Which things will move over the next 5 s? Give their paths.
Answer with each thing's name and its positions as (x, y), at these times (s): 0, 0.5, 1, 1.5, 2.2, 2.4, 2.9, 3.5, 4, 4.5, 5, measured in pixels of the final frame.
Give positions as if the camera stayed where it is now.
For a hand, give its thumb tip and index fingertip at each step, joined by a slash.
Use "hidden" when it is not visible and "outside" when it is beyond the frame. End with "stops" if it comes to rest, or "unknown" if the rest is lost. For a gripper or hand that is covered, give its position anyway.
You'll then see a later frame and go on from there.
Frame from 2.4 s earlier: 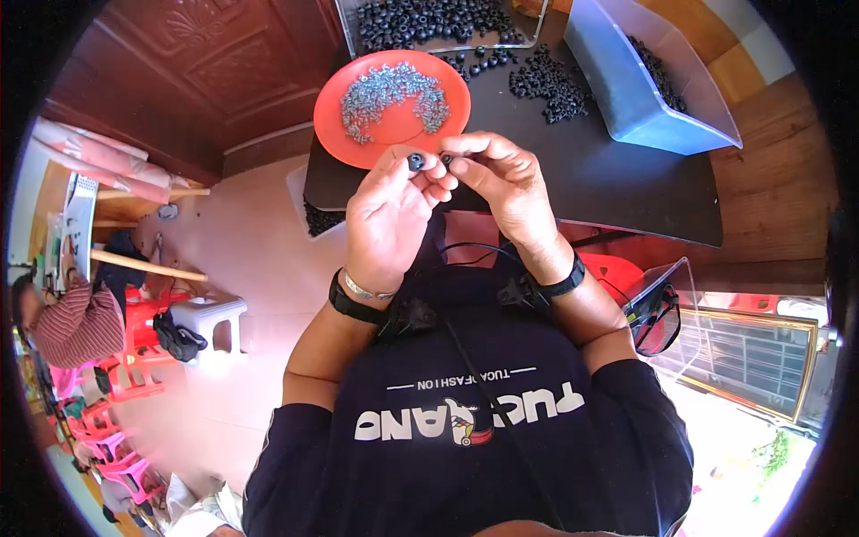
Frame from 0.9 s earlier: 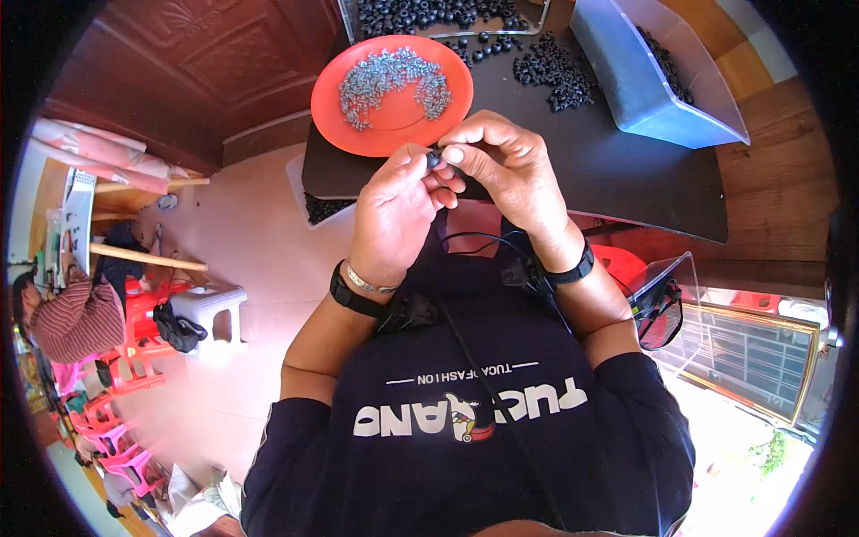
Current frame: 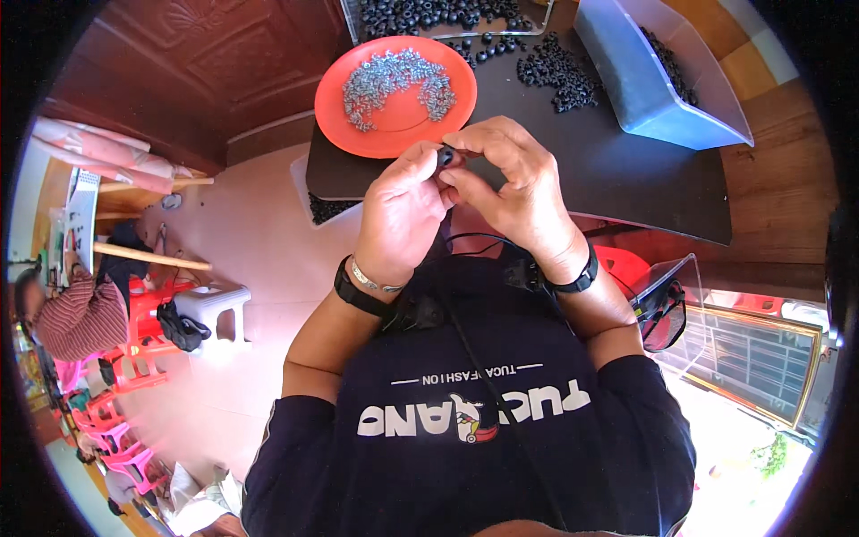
black plastic knob shell: hidden hidden hidden hidden hidden hidden (468, 78) (445, 163) (447, 170) stops
left hand: (421, 146)/(446, 142) (420, 151)/(453, 141) (427, 148)/(449, 142) (423, 154)/(453, 160) (396, 157)/(424, 165) (389, 159)/(416, 166) (397, 153)/(428, 158) (425, 156)/(448, 158) (426, 164)/(443, 168) (424, 170)/(453, 164) (422, 169)/(446, 164)
right hand: (456, 173)/(458, 142) (450, 175)/(460, 146) (453, 177)/(456, 146) (466, 166)/(471, 140) (537, 37)/(535, 26) (488, 54)/(485, 43) (476, 91)/(469, 75) (459, 179)/(448, 147) (458, 183)/(450, 158) stops

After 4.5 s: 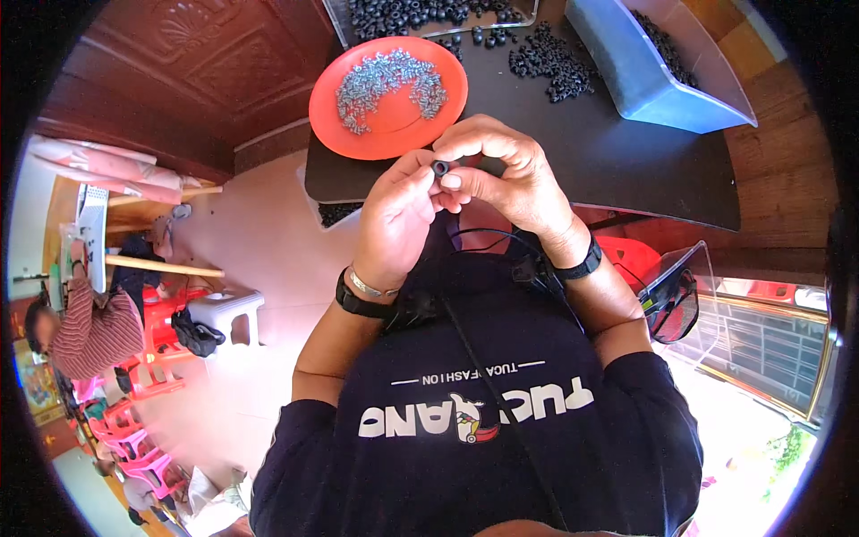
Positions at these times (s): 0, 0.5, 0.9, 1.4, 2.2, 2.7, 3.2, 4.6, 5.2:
black plastic knob shell: (440, 168) (437, 170) (438, 171) (396, 172) (384, 167) (410, 158) (420, 155) (408, 171) (428, 158)
small silver metal nut: hidden hidden hidden hidden (387, 112) (415, 156) hidden hidden hidden
left hand: (416, 169)/(445, 161) (414, 168)/(438, 162) (415, 167)/(443, 165) (378, 174)/(399, 175) (369, 169)/(389, 167) (389, 160)/(402, 164) (403, 155)/(411, 155) (391, 170)/(415, 175) (406, 158)/(433, 159)
right hand: (450, 188)/(442, 164) (448, 183)/(439, 162) (448, 183)/(436, 161) (407, 103)/(399, 91) (399, 112)/(387, 105) (433, 152)/(415, 142) (430, 169)/(428, 147) (520, 59)/(518, 57) (512, 72)/(495, 69)

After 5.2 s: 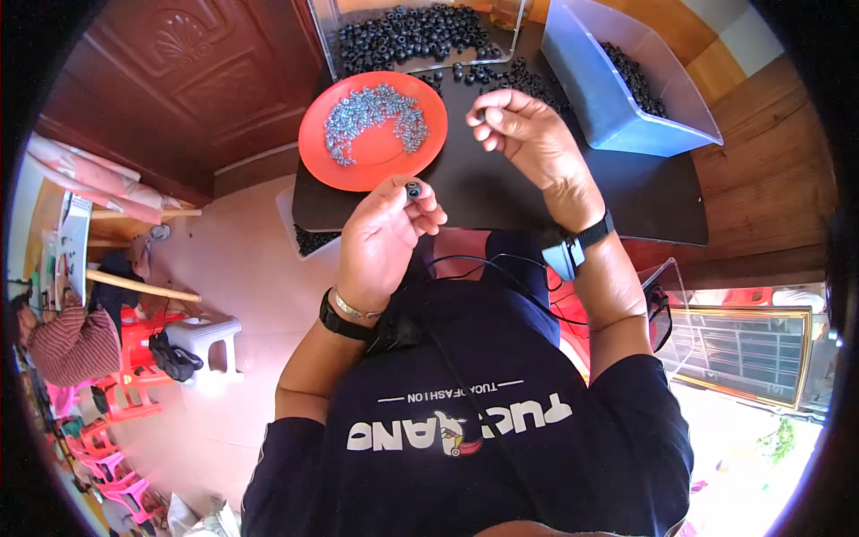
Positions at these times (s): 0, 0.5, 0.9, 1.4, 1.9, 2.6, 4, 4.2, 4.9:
black plastic knob shell: (412, 191) (413, 190) (410, 191) (408, 191) (408, 190) (418, 198) (417, 189) (419, 192) (429, 178)
small black plastic insert: (481, 115) (446, 154) (440, 160) (432, 172) (420, 185) (419, 191) (418, 180) (420, 183) hidden
right hand: (491, 109)/(475, 106) (461, 147)/(444, 145) (452, 158)/(437, 148) (446, 165)/(430, 160) (435, 187)/(421, 175) (435, 185)/(418, 180) (420, 205)/(422, 168) (423, 206)/(424, 172) (422, 203)/(406, 189)

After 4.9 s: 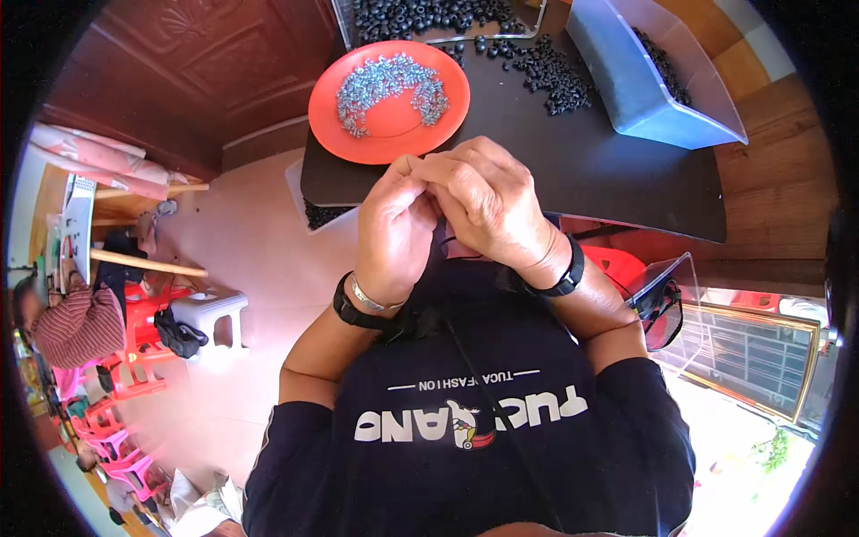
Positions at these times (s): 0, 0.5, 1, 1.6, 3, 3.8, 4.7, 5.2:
black plastic knob shell: hidden hidden hidden hidden (440, 170) (411, 175) (371, 173) (394, 145)
left hand: (415, 168)/(432, 172) (415, 162)/(446, 165) (399, 164)/(425, 174) (382, 164)/(410, 169) (416, 163)/(440, 160) (391, 174)/(417, 174) (355, 173)/(380, 178) (374, 146)/(402, 154)
right hand: (439, 180)/(424, 164) (481, 153)/(481, 126) (628, 18)/(631, 1) (497, 51)/(500, 45) (443, 187)/(438, 158) (433, 170)/(430, 153) (395, 112)/(387, 107) (416, 119)/(406, 114)

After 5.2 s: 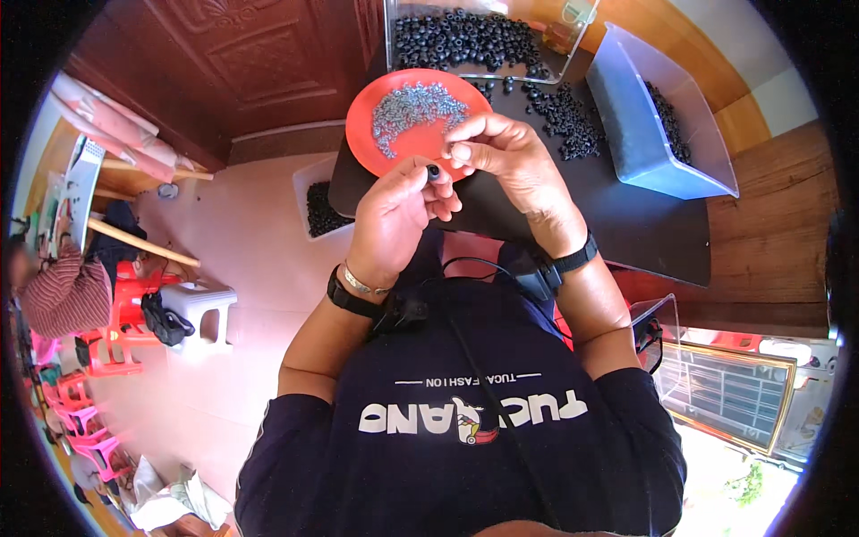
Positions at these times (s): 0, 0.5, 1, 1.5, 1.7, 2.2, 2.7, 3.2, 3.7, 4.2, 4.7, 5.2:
black plastic knob shell: (432, 170) (430, 173) (428, 176) (429, 174) (445, 175) (462, 176) (469, 178) (469, 181) (475, 168) (475, 181) stops
small black plastic insert: hidden hidden hidden (514, 105) (499, 141) (492, 161) (487, 169) (478, 177) hidden hidden hidden hidden
left hand: (414, 168)/(438, 179) (414, 169)/(442, 168) (408, 172)/(430, 183) (412, 171)/(432, 182) (426, 172)/(447, 182) (442, 172)/(466, 181) (448, 171)/(470, 185) (451, 175)/(472, 182) (452, 163)/(474, 163) (448, 168)/(477, 165) (454, 177)/(483, 168) (456, 173)/(480, 180)
right hand: (455, 150)/(446, 143) (440, 185)/(435, 168) (524, 102)/(529, 101) (523, 108)/(511, 99) (511, 140)/(496, 129) (505, 159)/(490, 151) (499, 164)/(484, 159) (484, 178)/(473, 170) (478, 183)/(477, 157) (480, 196)/(476, 164) (473, 200)/(476, 168) (468, 199)/(472, 173)

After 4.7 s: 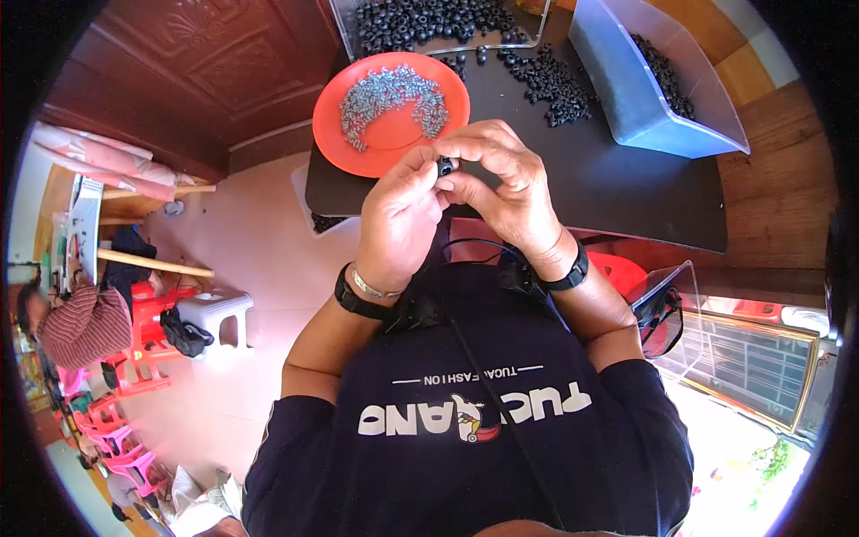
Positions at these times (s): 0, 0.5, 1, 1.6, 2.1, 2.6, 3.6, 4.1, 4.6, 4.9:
black plastic knob shell: (444, 166) (443, 169) (532, 96) hidden hidden hidden hidden hidden hidden hidden
black plastic knob shell: hidden hidden hidden hidden hidden (448, 161) (435, 181) (337, 189) (324, 168) (349, 156)
left hand: (419, 162)/(450, 147) (422, 157)/(449, 161) (405, 163)/(436, 160) (388, 165)/(417, 170) (381, 167)/(409, 170) (424, 156)/(456, 152) (412, 176)/(440, 171) (322, 189)/(346, 190) (309, 167)/(329, 162) (334, 154)/(355, 151)
right hand: (445, 182)/(439, 149) (439, 182)/(436, 155) (533, 101)/(543, 78) (500, 38)/(502, 34) (491, 56)/(495, 50) (456, 174)/(446, 147) (439, 195)/(433, 170) (446, 113)/(445, 101) (427, 124)/(429, 119) (434, 106)/(435, 103)

